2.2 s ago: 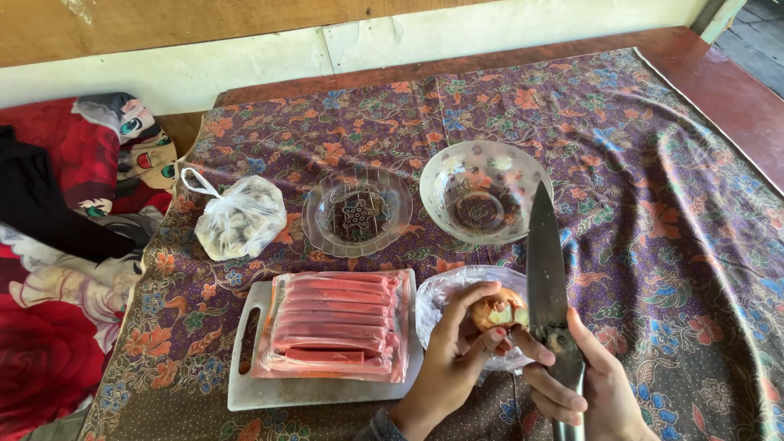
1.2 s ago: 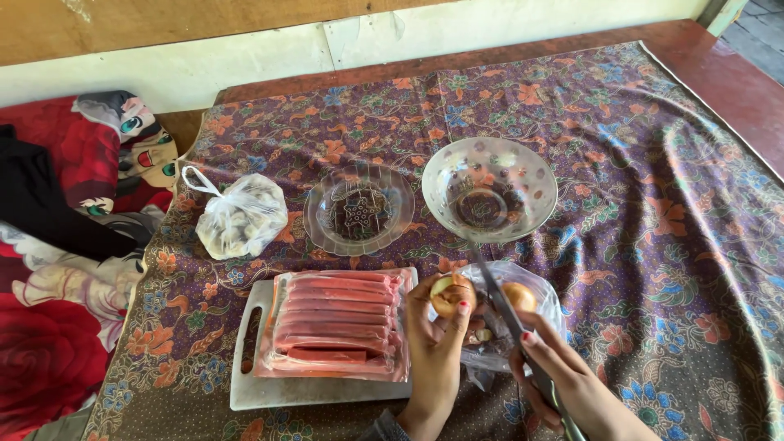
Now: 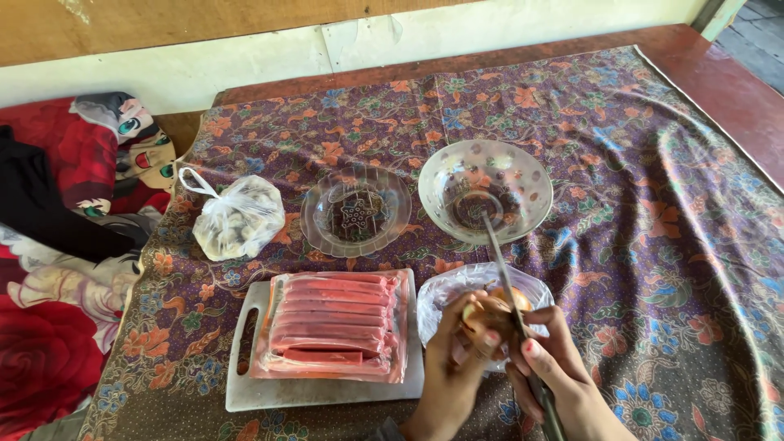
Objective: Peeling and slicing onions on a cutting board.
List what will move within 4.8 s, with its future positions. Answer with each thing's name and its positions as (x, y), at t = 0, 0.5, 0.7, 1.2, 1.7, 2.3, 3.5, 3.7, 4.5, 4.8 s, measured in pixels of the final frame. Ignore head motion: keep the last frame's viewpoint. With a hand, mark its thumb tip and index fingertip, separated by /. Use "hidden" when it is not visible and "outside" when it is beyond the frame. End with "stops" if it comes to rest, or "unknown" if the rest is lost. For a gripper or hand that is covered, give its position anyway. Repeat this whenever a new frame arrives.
large kitchen knife: (518, 321) (503, 336) (509, 332) (508, 339) (479, 349) (466, 358) (477, 356) (486, 346) (474, 349) (497, 322)
onion: (486, 318) (475, 311) (483, 311) (465, 301) (464, 311) (460, 315) (471, 318) (478, 326) (473, 320) (484, 329)
left hand: (490, 335)/(484, 295) (466, 312)/(484, 294) (482, 330)/(486, 292) (457, 301)/(469, 281) (448, 306)/(469, 304) (449, 302)/(466, 298) (465, 326)/(480, 307) (473, 343)/(486, 315) (463, 321)/(485, 321) (496, 337)/(492, 300)
right hand: (532, 341)/(521, 329) (523, 360)/(509, 315) (522, 355)/(511, 327) (516, 344)/(492, 308) (495, 375)/(502, 317) (487, 385)/(489, 321) (493, 386)/(504, 342) (498, 373)/(500, 326) (494, 382)/(502, 337) (510, 359)/(518, 331)

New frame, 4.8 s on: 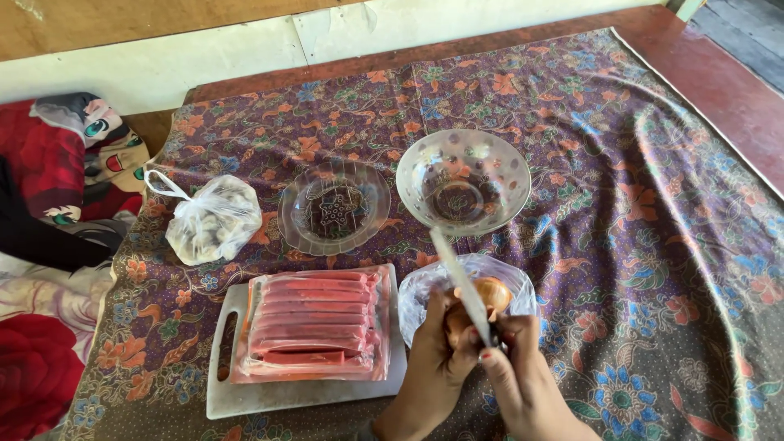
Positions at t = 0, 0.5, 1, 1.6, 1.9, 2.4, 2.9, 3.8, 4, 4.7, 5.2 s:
large kitchen knife: (478, 316) (502, 312) (472, 331) (481, 320) (498, 317) (538, 335) (507, 342) (509, 337) (500, 327) (454, 365) (531, 326)
onion: (463, 325) (458, 314) (450, 311) (463, 328) (465, 327) (456, 309) (433, 294) (427, 289) (429, 297) (454, 324) (460, 312)
left hand: (474, 332)/(471, 295) (458, 313)/(460, 293) (442, 329)/(464, 299) (473, 367)/(470, 300) (478, 352)/(470, 303) (464, 321)/(448, 290) (405, 287)/(421, 272) (397, 283)/(422, 267) (400, 283)/(435, 272) (429, 303)/(470, 310) (436, 301)/(459, 291)
right hand: (491, 353)/(499, 324) (525, 321)/(490, 295) (493, 360)/(485, 326) (497, 361)/(502, 335) (508, 346)/(502, 336) (526, 300)/(512, 301) (497, 323)/(484, 302) (518, 335)/(505, 354) (506, 335)/(488, 312) (481, 395)/(483, 331) (545, 325)/(518, 293)

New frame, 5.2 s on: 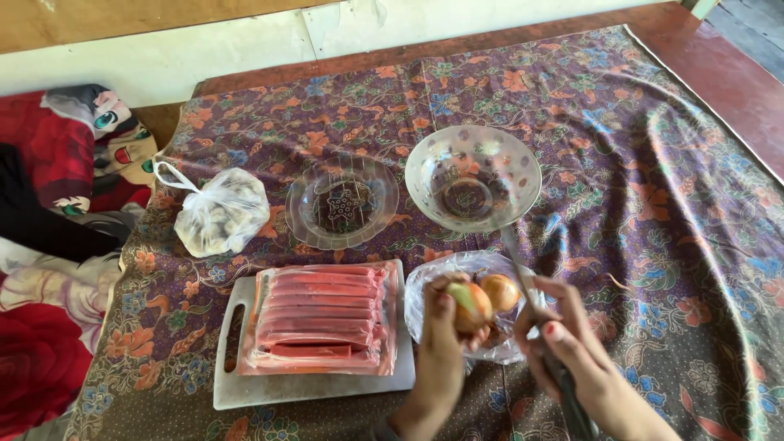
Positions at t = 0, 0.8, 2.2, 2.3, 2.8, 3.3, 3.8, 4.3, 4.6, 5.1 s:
large kitchen knife: (539, 321) (501, 323) (497, 339) (470, 343) (447, 351) (462, 334) (507, 306) (528, 297) (482, 326) (468, 325)
onion: (467, 306) (470, 301) (453, 301) (453, 301) (461, 314) (467, 312) (467, 324) (464, 316) (444, 298) (442, 299)
left hand: (443, 295)/(466, 286) (482, 325)/(462, 279) (422, 280)/(458, 276) (421, 287)/(458, 282) (437, 293)/(471, 303) (452, 321)/(457, 294) (445, 304)/(458, 293) (467, 318)/(470, 293) (451, 306)/(437, 276) (448, 308)/(439, 278)
right hand: (554, 320)/(525, 288) (514, 344)/(497, 290) (506, 353)/(491, 302) (486, 373)/(475, 303) (484, 383)/(484, 323) (483, 367)/(489, 305) (525, 326)/(505, 319) (535, 310)/(516, 295) (495, 343)/(470, 303) (481, 349)/(469, 303)

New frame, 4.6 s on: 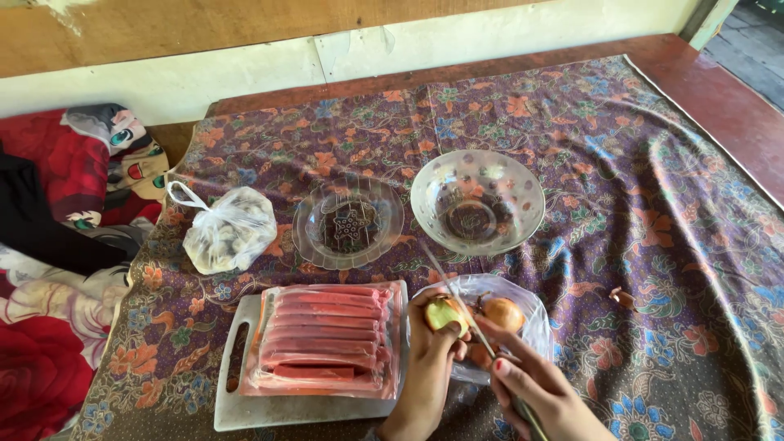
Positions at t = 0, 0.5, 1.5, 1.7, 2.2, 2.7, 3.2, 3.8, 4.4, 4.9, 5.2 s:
large kitchen knife: (485, 345) (471, 344) (473, 341) (477, 331) (467, 353) (463, 343) (481, 350) (488, 345) (493, 337) (511, 326) (514, 339)
onion: (447, 316) (445, 318) (452, 329) (452, 333) (443, 322) (444, 327) (440, 323) (459, 324) (464, 329) (442, 318) (416, 321)
left hand: (455, 325)/(440, 294) (452, 326)/(442, 297) (471, 344)/(444, 305) (463, 349)/(447, 306) (446, 329)/(436, 298) (446, 333)/(440, 308) (443, 328)/(429, 301) (480, 345)/(453, 296) (491, 347)/(457, 300) (428, 320)/(443, 295) (384, 316)/(412, 297)
right hand: (498, 362)/(474, 322) (484, 369)/(472, 322) (489, 369)/(475, 323) (498, 362)/(486, 322) (480, 374)/(467, 320) (481, 374)/(469, 334) (495, 371)/(475, 318) (498, 367)/(486, 316) (509, 361)/(492, 316) (519, 334)/(503, 307) (508, 338)/(497, 310)

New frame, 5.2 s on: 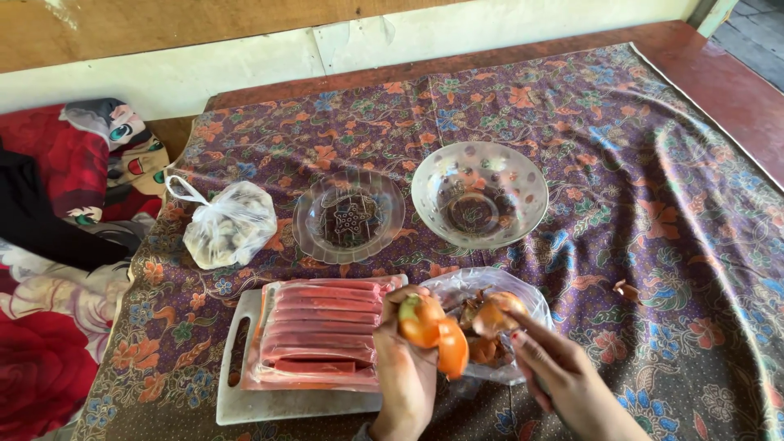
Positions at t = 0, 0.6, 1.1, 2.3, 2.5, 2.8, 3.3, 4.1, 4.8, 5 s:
large kitchen knife: (521, 337) (521, 320) (462, 353) (462, 357) (455, 357) (510, 336) (458, 353) (486, 351) (493, 350) (495, 336)
onion: (421, 318) (438, 311) (452, 316) (463, 323) (460, 324) (486, 349) (465, 328) (453, 329) (452, 318) (461, 318)
left hand: (389, 314)/(417, 294) (438, 308)/(431, 292) (420, 310)/(454, 312) (434, 319)/(458, 305) (440, 319)/(449, 301) (468, 341)/(472, 320) (443, 322)/(454, 310) (428, 323)/(443, 305) (461, 323)/(451, 298) (475, 329)/(456, 296)
right hand: (515, 336)/(504, 308) (543, 354)/(514, 321) (480, 384)/(477, 322) (493, 387)/(507, 303) (490, 395)/(489, 327) (526, 362)/(516, 329) (493, 393)/(489, 334) (506, 378)/(495, 328) (511, 371)/(490, 318) (514, 357)/(501, 314)

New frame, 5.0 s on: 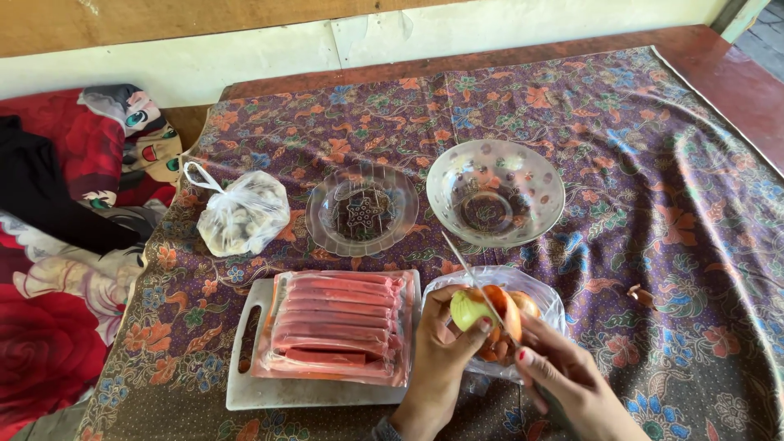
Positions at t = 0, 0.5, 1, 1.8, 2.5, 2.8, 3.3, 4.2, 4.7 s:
large kitchen knife: (505, 331) (520, 325) (482, 342) (516, 341) (521, 312) (525, 310) (471, 348) (464, 329) (528, 306)
onion: (473, 311) (470, 315) (467, 312) (478, 320) (494, 326) (498, 335) (462, 308) (465, 310) (475, 321)
left hand: (487, 322)/(468, 289) (486, 331)/(477, 287) (497, 347)/(467, 284) (496, 350)/(484, 287) (507, 354)/(497, 301) (507, 361)/(507, 307) (449, 303)/(466, 286) (458, 318)/(469, 294) (466, 316)/(478, 291)
right hand: (524, 352)/(511, 310) (538, 345)/(516, 298) (504, 374)/(494, 320) (526, 360)/(510, 329) (537, 330)/(525, 312) (535, 328)/(522, 307) (492, 378)/(494, 318) (487, 365)/(492, 320) (552, 331)/(521, 322)

